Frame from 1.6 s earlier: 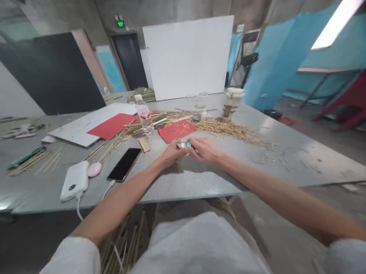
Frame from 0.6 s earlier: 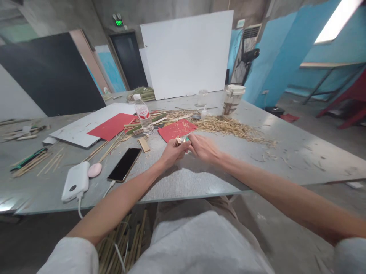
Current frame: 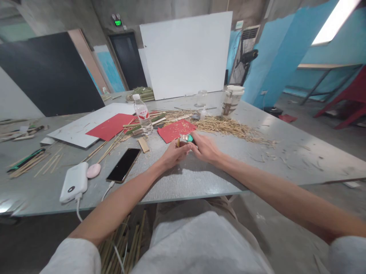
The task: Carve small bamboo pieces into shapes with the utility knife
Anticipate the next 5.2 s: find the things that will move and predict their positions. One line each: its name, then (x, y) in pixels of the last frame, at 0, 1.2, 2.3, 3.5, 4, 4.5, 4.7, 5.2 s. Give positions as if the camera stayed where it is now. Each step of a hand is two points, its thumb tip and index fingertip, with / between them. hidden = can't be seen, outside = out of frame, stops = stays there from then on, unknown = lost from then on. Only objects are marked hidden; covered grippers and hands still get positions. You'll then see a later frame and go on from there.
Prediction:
left hand: (194, 145)/(185, 153) (191, 143)/(183, 153) (191, 145)/(185, 156) (191, 144)/(183, 153) (193, 142)/(185, 148) (187, 142)/(187, 148) (190, 146)/(182, 149) (192, 146)/(177, 148)
right hand: (187, 143)/(191, 145) (186, 148)/(188, 150) (185, 147)/(189, 150) (186, 146)/(189, 148) (192, 136)/(192, 138) (190, 140)/(192, 143) (190, 144)/(192, 144) (190, 145)/(192, 143)

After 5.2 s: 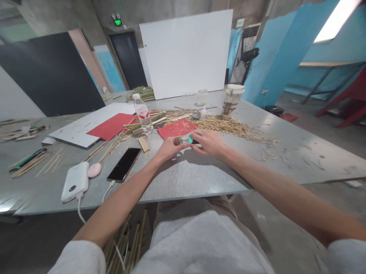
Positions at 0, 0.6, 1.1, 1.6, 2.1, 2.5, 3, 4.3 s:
green and black utility knife: (192, 141) (191, 135) (198, 129) (198, 129) (196, 131) (194, 133) (191, 138) (189, 138)
left hand: (193, 145)/(177, 148) (189, 136)/(181, 148) (174, 126)/(183, 132) (175, 131)/(183, 134) (184, 135)/(186, 139) (192, 144)/(190, 140) (192, 139)/(184, 150) (193, 139)/(183, 150)
right hand: (190, 144)/(192, 143) (189, 139)/(193, 140) (196, 131)/(199, 135) (195, 131)/(200, 136) (194, 133)/(197, 137) (192, 136)/(195, 139) (188, 143)/(192, 144) (188, 143)/(191, 143)

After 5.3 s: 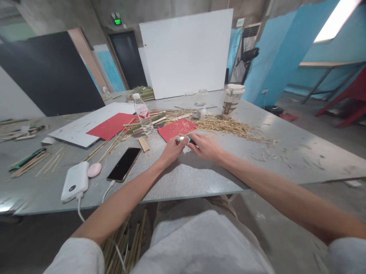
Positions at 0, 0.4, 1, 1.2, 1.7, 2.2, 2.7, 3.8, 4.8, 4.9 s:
green and black utility knife: (189, 139) (189, 139) (190, 136) (189, 138) (190, 139) (189, 138) (190, 138) (193, 132) (191, 138) (191, 138)
left hand: (190, 136)/(181, 148) (190, 135)/(180, 148) (189, 134)/(179, 144) (191, 135)/(183, 145) (192, 137)/(185, 145) (191, 135)/(182, 147) (190, 135)/(182, 146) (188, 137)/(185, 138) (189, 140)/(175, 144) (189, 139)/(175, 144)
right hand: (187, 143)/(189, 144) (187, 142)/(190, 142) (188, 141)/(190, 142) (188, 142)/(190, 144) (188, 143)/(190, 144) (188, 141)/(190, 142) (188, 141)/(191, 142) (192, 134)/(193, 136) (190, 142)/(193, 141) (189, 142)/(193, 141)

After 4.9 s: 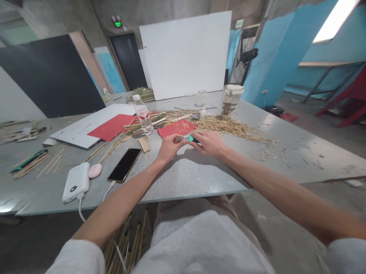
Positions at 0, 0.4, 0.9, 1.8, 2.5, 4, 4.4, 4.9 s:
green and black utility knife: (191, 139) (197, 129) (190, 137) (187, 139) (186, 138) (186, 138) (190, 134) (196, 130)
left hand: (189, 140)/(175, 144) (187, 138)/(173, 143) (188, 142)/(182, 141) (186, 133)/(181, 144) (185, 130)/(182, 140) (184, 134)/(183, 144) (186, 133)/(183, 143) (187, 135)/(182, 139)
right hand: (189, 142)/(193, 141) (194, 132)/(197, 133) (188, 140)/(190, 142) (185, 143)/(187, 144) (184, 141)/(187, 143) (185, 140)/(189, 141) (188, 136)/(190, 140) (193, 132)/(194, 137)

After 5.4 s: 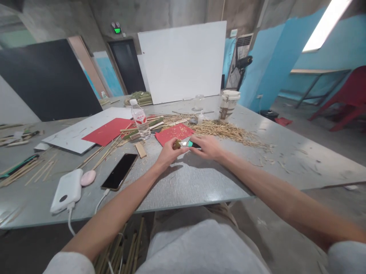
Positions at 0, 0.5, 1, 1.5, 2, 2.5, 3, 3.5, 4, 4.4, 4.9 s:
green and black utility knife: (190, 144) (191, 145) (196, 133) (198, 131) (195, 136) (189, 144) (190, 144) (190, 141) (196, 133) (197, 133) (195, 137)
left hand: (190, 148)/(180, 147) (191, 149)/(178, 150) (185, 142)/(174, 150) (180, 138)/(175, 146) (183, 143)/(176, 146) (187, 145)/(177, 148) (188, 146)/(177, 148) (187, 143)/(176, 150) (178, 136)/(175, 145) (177, 137)/(177, 139) (178, 138)/(179, 141)
right hand: (188, 148)/(192, 147) (189, 150)/(193, 148) (194, 136)/(196, 137) (196, 134)/(198, 138) (193, 139)/(195, 140) (187, 148)/(191, 147) (187, 147)/(192, 147) (189, 144)/(193, 145) (193, 136)/(196, 140) (194, 135)/(196, 140) (192, 139)/(189, 136)

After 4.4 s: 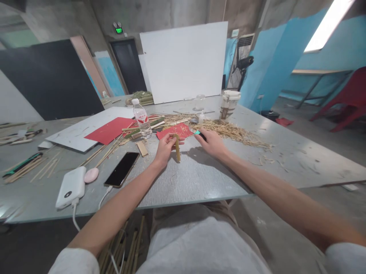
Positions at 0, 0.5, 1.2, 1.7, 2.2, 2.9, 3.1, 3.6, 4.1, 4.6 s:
green and black utility knife: (198, 132) (195, 136) (192, 145) (193, 143) (191, 147) (191, 149) (190, 150) (188, 155) (192, 150) (191, 152)
left hand: (178, 136)/(177, 138) (179, 137)/(180, 140) (181, 139)/(183, 142) (183, 141)/(182, 141) (184, 145)/(183, 145) (184, 143)/(181, 144) (184, 143)/(182, 144) (183, 141)/(180, 142) (175, 135)/(173, 137) (182, 144)/(180, 144)
right hand: (194, 134)/(197, 139) (193, 138)/(190, 135) (186, 147)/(192, 148) (187, 145)/(192, 146) (186, 149)/(192, 149) (186, 152)/(192, 151) (186, 153)/(192, 151) (185, 158)/(191, 155) (188, 152)/(192, 151) (187, 155)/(192, 154)

